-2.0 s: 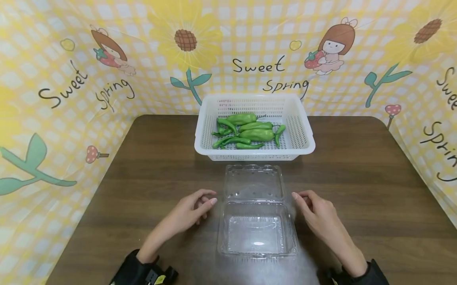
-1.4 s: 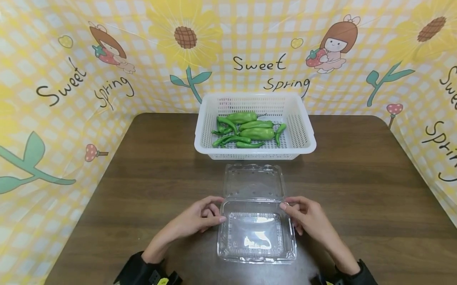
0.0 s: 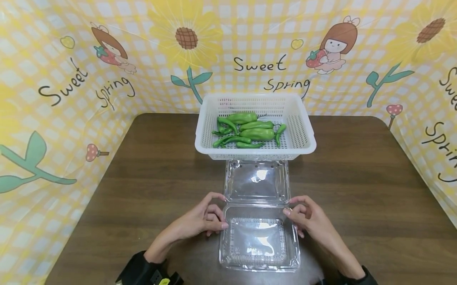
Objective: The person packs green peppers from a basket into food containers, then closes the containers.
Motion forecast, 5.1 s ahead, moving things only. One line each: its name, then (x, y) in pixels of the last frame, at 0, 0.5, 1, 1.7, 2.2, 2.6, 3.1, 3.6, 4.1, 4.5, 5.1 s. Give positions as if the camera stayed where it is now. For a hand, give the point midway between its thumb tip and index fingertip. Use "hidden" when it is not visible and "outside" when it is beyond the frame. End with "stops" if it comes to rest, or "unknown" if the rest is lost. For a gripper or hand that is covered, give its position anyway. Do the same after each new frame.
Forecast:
clear plastic clamshell container: (258, 216) (258, 217) (258, 218) (253, 211) (249, 205) (243, 200) (238, 197) (229, 194) (222, 194) (219, 193) (210, 193)
left hand: (219, 211) (218, 214) (218, 214) (217, 202) (214, 199) (210, 196) (204, 193) (196, 189) (190, 187) (187, 188) (179, 188)
right hand: (278, 206) (277, 208) (278, 208) (273, 201) (267, 195) (260, 189) (253, 185) (246, 180) (239, 179) (236, 178) (228, 177)

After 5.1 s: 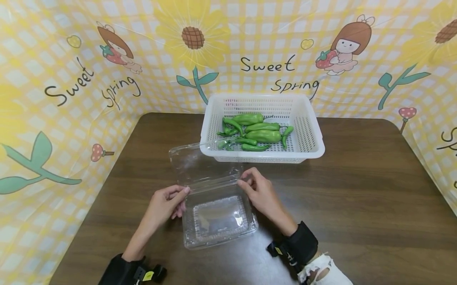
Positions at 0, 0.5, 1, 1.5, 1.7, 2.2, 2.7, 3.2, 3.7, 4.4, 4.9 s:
pair of thin curved green peppers: (236, 141) (236, 141) (236, 141) (236, 141) (236, 141) (236, 141) (236, 141) (236, 141) (232, 142) (233, 135) (238, 130)
right hand: (233, 180) (228, 180) (239, 171) (244, 132) (238, 127) (234, 126) (230, 136) (229, 141) (227, 141) (232, 136) (239, 133)

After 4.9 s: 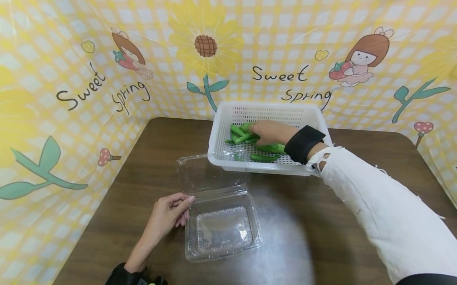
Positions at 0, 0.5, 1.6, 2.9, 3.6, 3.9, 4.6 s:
pair of thin curved green peppers: (247, 139) (254, 139) (271, 139) (261, 170) (238, 190) (225, 202) (212, 215)
right hand: (247, 141) (256, 141) (273, 142) (263, 170) (241, 189) (230, 197) (217, 208)

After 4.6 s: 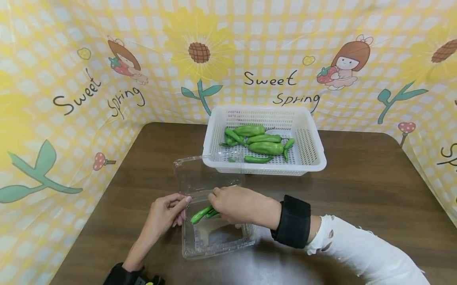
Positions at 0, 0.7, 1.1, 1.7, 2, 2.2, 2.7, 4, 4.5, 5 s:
right hand: (212, 208) (208, 210) (209, 210) (210, 212) (211, 214) (211, 214) (210, 213) (213, 210) (236, 167) (256, 136)

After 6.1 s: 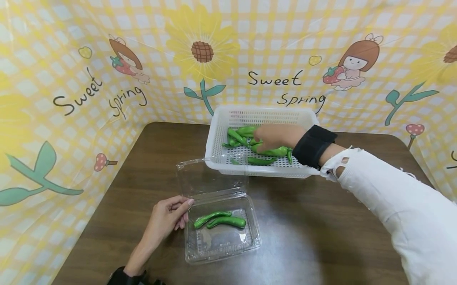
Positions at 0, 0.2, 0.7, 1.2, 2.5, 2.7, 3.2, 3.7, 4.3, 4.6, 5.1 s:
pair of short green peppers: (261, 162) (261, 162) (261, 162) (257, 161) (256, 160) (256, 159) (256, 157) (255, 157) (258, 154) (259, 150) (262, 148)
right hand: (249, 149) (249, 152) (249, 157) (250, 163) (252, 162) (253, 162) (256, 157) (259, 150) (261, 148) (260, 146) (263, 145)

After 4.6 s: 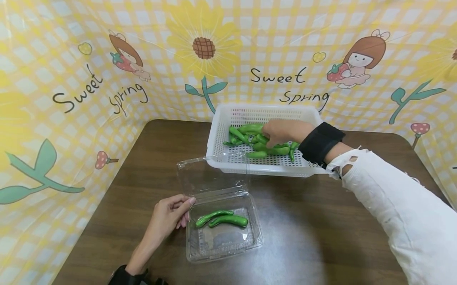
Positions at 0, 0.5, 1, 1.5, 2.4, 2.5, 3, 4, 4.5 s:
pair of short green peppers: (261, 149) (264, 146) (267, 145) (271, 140) (280, 140) (280, 141) (283, 150) (287, 165) (277, 175)
right hand: (262, 144) (265, 144) (267, 144) (272, 139) (283, 139) (285, 140) (288, 149) (294, 165) (285, 175)

